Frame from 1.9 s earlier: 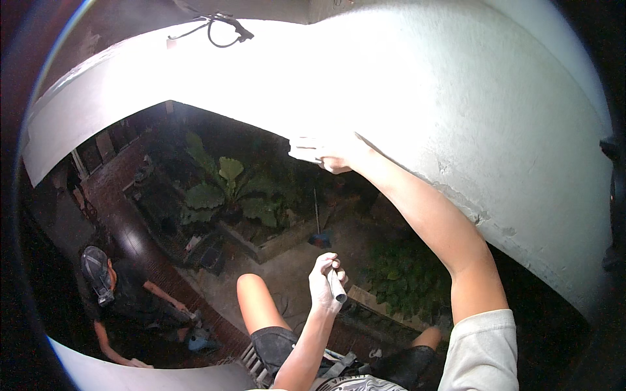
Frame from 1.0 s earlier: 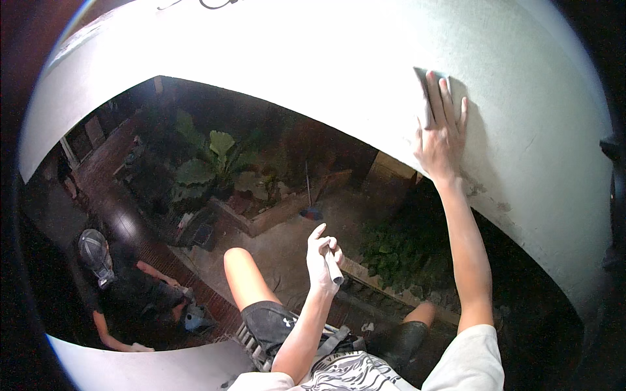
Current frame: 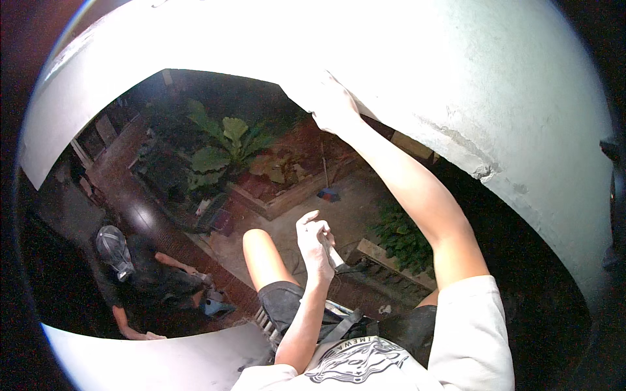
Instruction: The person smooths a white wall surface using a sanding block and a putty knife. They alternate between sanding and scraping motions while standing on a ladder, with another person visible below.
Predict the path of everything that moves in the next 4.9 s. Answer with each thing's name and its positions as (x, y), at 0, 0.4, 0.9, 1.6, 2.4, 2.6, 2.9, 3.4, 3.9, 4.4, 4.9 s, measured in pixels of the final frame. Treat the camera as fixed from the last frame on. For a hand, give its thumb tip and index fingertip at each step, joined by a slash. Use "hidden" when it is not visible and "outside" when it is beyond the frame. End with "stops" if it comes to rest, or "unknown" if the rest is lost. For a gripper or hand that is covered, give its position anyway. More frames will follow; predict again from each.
folded sandpaper sheet: (301, 90) (371, 117) (311, 91) (338, 110) (440, 236) (441, 196) (362, 117) (433, 143) (441, 151) (418, 141) (430, 134)
rolled gray sandpaper: (334, 256) (333, 254) (331, 254) (334, 252) (364, 270) (364, 268) (360, 258) (378, 152) (377, 151) (380, 145) (373, 147)
left hand: (317, 222)/(315, 212) (319, 223)/(317, 214) (321, 225)/(319, 218) (326, 228)/(324, 220) (372, 249)/(375, 238) (371, 248)/(378, 243) (368, 235)/(372, 220) (371, 151)/(388, 113) (374, 148)/(384, 119) (370, 146)/(379, 117) (371, 146)/(382, 123)
right hand: (317, 104)/(297, 82) (377, 134)/(356, 108) (318, 100)/(299, 79) (347, 129)/(331, 104) (422, 254)/(436, 231) (428, 206)/(439, 182) (360, 142)/(352, 111) (421, 161)/(425, 132) (427, 171)/(429, 144) (416, 166)/(408, 138) (423, 157)/(416, 132)

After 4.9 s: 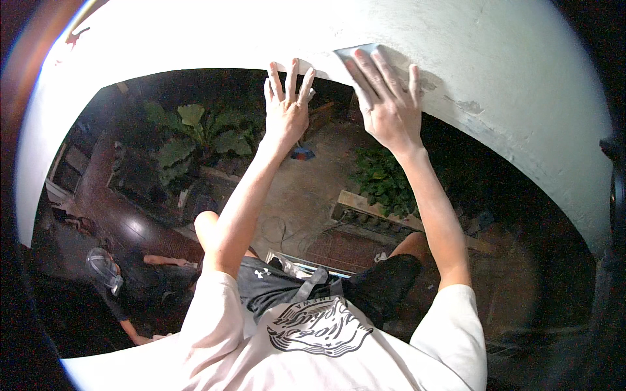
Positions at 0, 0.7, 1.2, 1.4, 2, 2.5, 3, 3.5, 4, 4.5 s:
folded sandpaper sheet: (359, 67) (423, 94) (372, 65) (355, 49) (331, 46) stops
rolled gray sandpaper: (308, 96) (309, 101) (343, 129) (372, 154) (479, 278) hidden hidden (511, 373) hidden hidden
left hand: (308, 95)/(311, 69) (303, 102)/(312, 68) (287, 107)/(301, 69) (276, 112)/(288, 72) (453, 299)/(512, 299) outside outside outside unknown
right hand: (358, 92)/(342, 68) (411, 112)/(408, 84) (370, 94)/(355, 65) (346, 78)/(329, 47) (336, 73)/(310, 45) (341, 72)/(311, 51) (340, 73)/(310, 49) (339, 76)/(307, 47) (338, 78)/(305, 51) (333, 80)/(304, 53)

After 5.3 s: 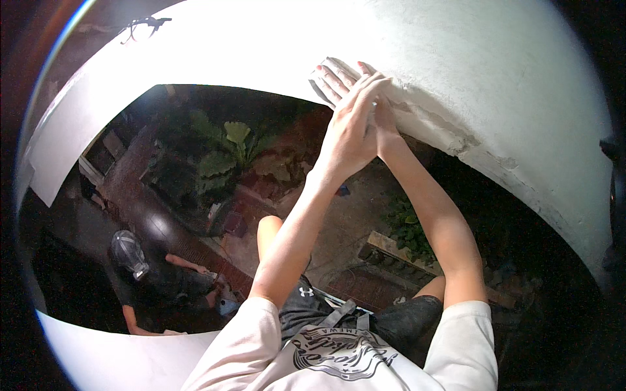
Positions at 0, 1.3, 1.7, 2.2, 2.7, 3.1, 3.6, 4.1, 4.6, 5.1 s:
folded sandpaper sheet: (330, 83) (402, 198) (402, 172) (389, 140) (368, 111) (365, 121) (378, 87) (408, 114) (355, 93) (325, 72)
rolled gray sandpaper: hidden (385, 179) (380, 161) (430, 145) (426, 149) (411, 114) (486, 80) (472, 83) (538, 76) (542, 77)
left hand: (369, 115)/(384, 81) (381, 170)/(380, 152) (399, 166)/(392, 152) (363, 122)/(365, 126) (351, 109)/(342, 103) (369, 123)/(377, 103) (387, 96)/(382, 65) (400, 113)/(408, 91) (361, 100)/(357, 76) (331, 76)/(318, 56)
right hand: (344, 113)/(323, 88) (409, 203)/(400, 185) (409, 178)/(398, 176) (414, 141)/(416, 139) (417, 110)/(406, 112) (380, 107)/(388, 103) (471, 75)/(453, 32) (461, 74)/(441, 34) (531, 78)/(532, 44) (532, 71)/(540, 49)

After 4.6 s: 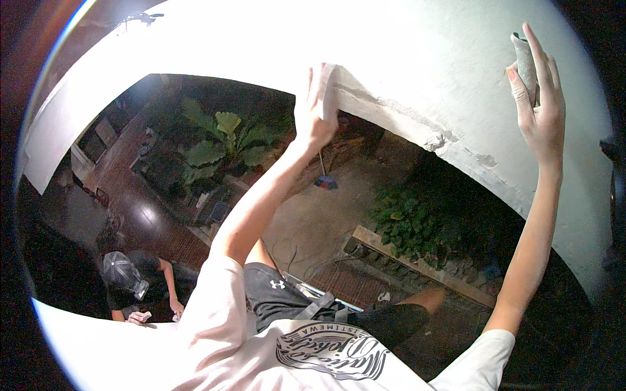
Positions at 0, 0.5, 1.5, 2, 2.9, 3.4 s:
folded sandpaper sheet: (323, 90) (290, 71) (268, 47) (250, 36) (300, 56) (250, 49)
rolled gray sandpaper: (524, 70) (529, 71) (523, 68) (523, 66) (515, 66) (511, 65)
left hand: (330, 96)/(324, 72) (297, 74)/(281, 54) (280, 48)/(261, 30) (260, 35)/(249, 32) (312, 61)/(303, 42) (262, 40)/(241, 28)
right hand: (515, 72)/(519, 37) (517, 64)/(528, 42) (512, 63)/(520, 41) (512, 62)/(521, 38) (509, 62)/(510, 38) (506, 61)/(504, 40)

